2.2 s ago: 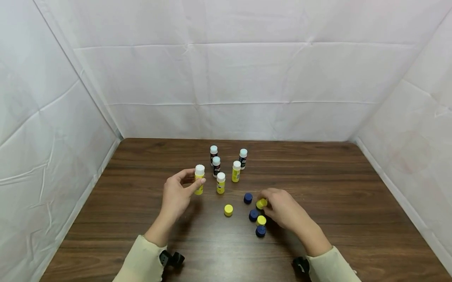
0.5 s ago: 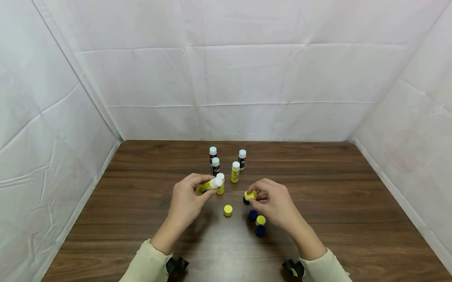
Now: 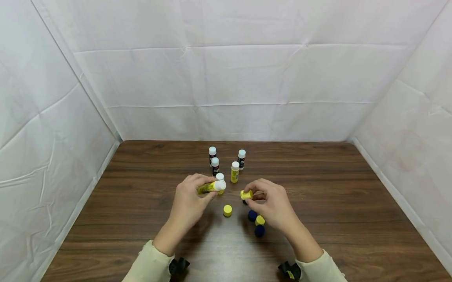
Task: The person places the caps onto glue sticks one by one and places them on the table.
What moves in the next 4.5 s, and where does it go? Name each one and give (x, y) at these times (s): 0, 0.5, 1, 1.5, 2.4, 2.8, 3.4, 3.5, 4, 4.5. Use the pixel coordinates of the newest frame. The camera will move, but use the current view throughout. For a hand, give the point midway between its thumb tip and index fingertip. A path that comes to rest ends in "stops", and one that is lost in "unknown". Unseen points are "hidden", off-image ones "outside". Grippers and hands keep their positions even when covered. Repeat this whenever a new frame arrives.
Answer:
yellow glue stick: (211, 187) (215, 188) (218, 189) (219, 190) (221, 190) (223, 191) (225, 191) stops
left hand: (220, 185) (222, 187) (224, 187) (225, 188) (227, 189) (228, 189) (229, 189) stops

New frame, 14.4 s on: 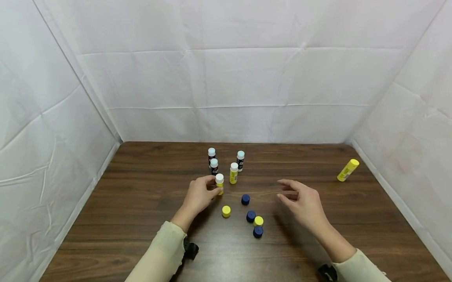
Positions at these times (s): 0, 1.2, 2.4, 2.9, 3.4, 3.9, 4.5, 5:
yellow cap: (258, 221) (258, 221) (259, 220) (264, 218) (266, 216) (265, 211) (258, 206) (255, 203)
right hand: (278, 187) (258, 203) (256, 216) (260, 214) (263, 215) (264, 211) (258, 204) (256, 200)

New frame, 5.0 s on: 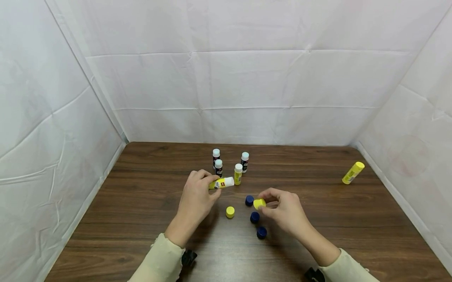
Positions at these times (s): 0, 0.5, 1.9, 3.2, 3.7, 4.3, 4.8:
yellow glue stick: (220, 183) (225, 185) (230, 188) (233, 189) stops
yellow cap: (259, 204) (258, 199) (254, 188) (249, 190) stops
left hand: (222, 182) (227, 183) (232, 187) (234, 188) stops
right hand: (260, 201) (258, 196) (255, 185) (249, 187) stops

